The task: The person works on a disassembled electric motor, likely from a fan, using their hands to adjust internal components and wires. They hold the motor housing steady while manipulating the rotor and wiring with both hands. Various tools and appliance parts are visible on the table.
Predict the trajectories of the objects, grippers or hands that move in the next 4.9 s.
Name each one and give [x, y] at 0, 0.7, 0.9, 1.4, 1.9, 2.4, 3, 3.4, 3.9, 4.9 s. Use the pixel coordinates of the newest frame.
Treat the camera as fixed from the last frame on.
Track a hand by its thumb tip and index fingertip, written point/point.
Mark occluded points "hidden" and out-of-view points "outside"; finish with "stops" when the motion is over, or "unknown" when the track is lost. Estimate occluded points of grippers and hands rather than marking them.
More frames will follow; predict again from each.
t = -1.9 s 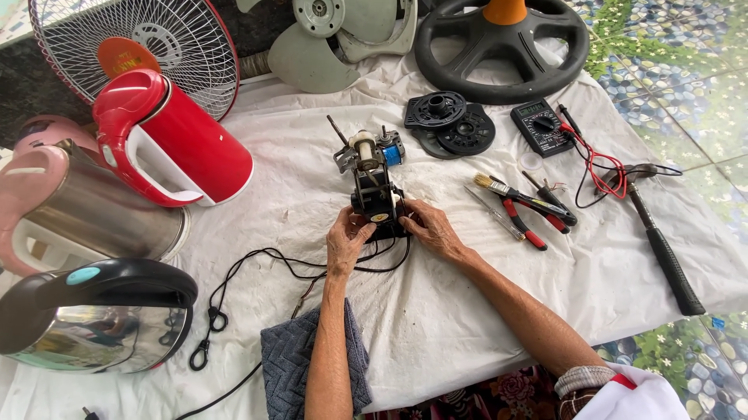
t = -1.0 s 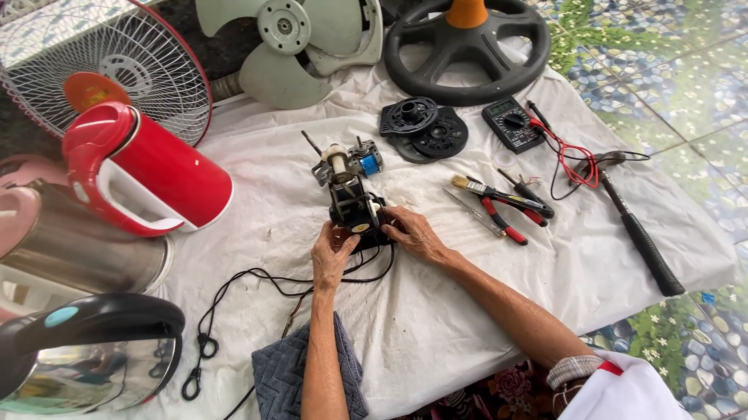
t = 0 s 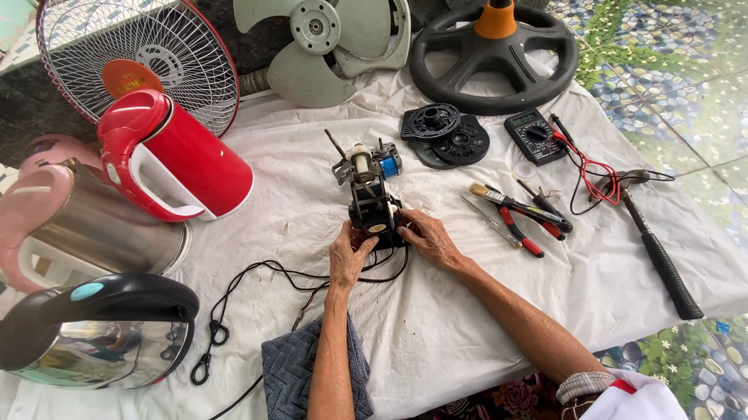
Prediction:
right hand: [400, 226]/[395, 208] [401, 225]/[397, 204] [400, 226]/[401, 195] [401, 225]/[399, 205] [401, 225]/[400, 205] [401, 225]/[399, 205] [402, 225]/[400, 205] [401, 226]/[398, 205] [426, 262]/[431, 257] [403, 215]/[398, 207]

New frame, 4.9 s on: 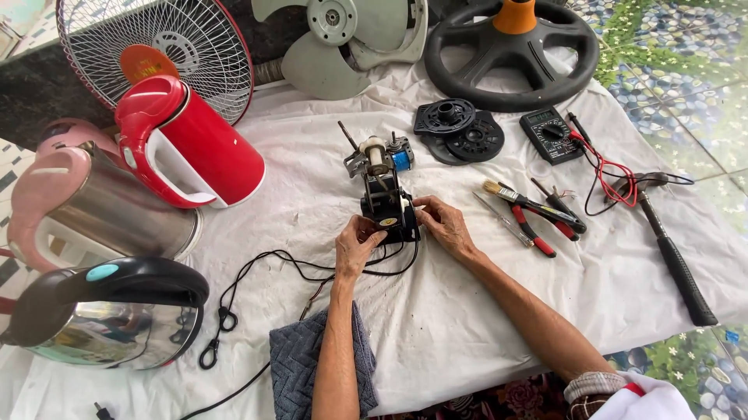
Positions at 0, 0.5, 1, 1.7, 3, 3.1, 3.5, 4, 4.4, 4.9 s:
right hand: [416, 210]/[411, 202] [417, 211]/[409, 206] [417, 211]/[407, 208] [416, 213]/[405, 206] [464, 191]/[440, 168] [464, 190]/[439, 169] [464, 189]/[441, 169] [475, 184]/[447, 158] [460, 194]/[433, 168] [452, 196]/[430, 173]

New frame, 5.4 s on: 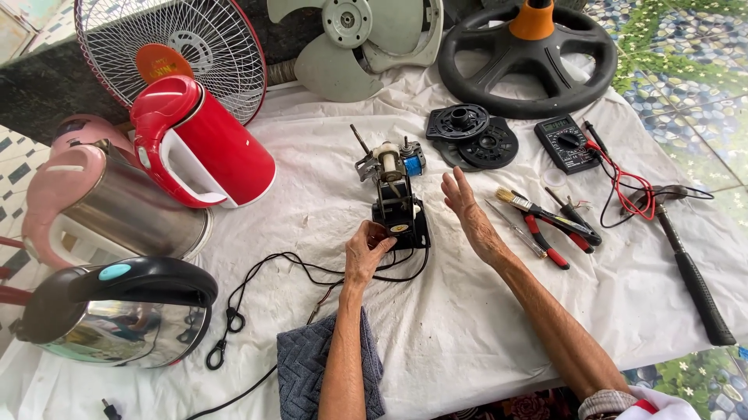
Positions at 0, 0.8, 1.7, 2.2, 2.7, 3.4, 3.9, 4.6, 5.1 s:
right hand: [473, 209]/[456, 167] [441, 219]/[437, 182] [422, 237]/[422, 197] [414, 246]/[420, 195] [408, 248]/[415, 197] [404, 244]/[412, 195] [405, 245]/[412, 196] [648, 121]/[617, 65] [450, 208]/[442, 193]

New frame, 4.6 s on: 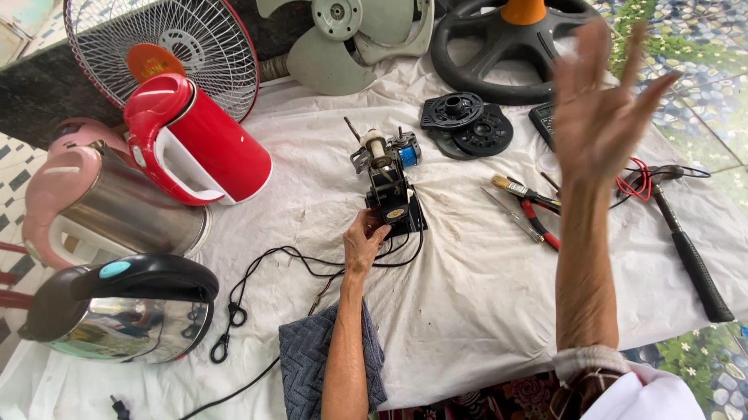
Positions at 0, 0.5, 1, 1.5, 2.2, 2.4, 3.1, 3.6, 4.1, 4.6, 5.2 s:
left hand: [389, 226]/[381, 212] [392, 224]/[384, 214] [388, 225]/[382, 225] [390, 225]/[383, 226] [390, 226]/[382, 226] [388, 227]/[383, 226] [344, 209]/[359, 208] [296, 232]/[325, 208] [289, 238]/[317, 212] [284, 244]/[315, 211] [273, 251]/[304, 205]
right hand: [640, 96]/[608, 41] [447, 195]/[439, 180] [437, 206]/[430, 195] [436, 208]/[429, 197] [437, 208]/[429, 197] [437, 209]/[428, 198] [405, 253]/[408, 255] [322, 271]/[321, 251] [316, 275]/[318, 259] [318, 278]/[314, 252] [318, 280]/[312, 261]

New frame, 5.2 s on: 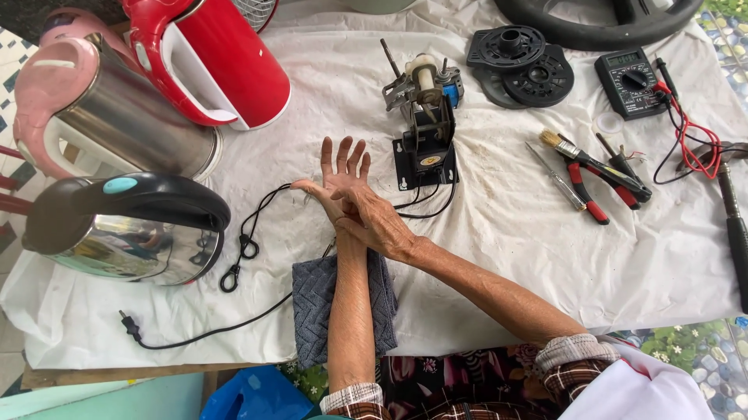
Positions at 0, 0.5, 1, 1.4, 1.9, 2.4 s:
right hand: [339, 220]/[335, 200] [339, 222]/[334, 203] [347, 225]/[337, 209] [365, 219]/[352, 216] [366, 208]/[354, 211] [370, 209]/[353, 211]

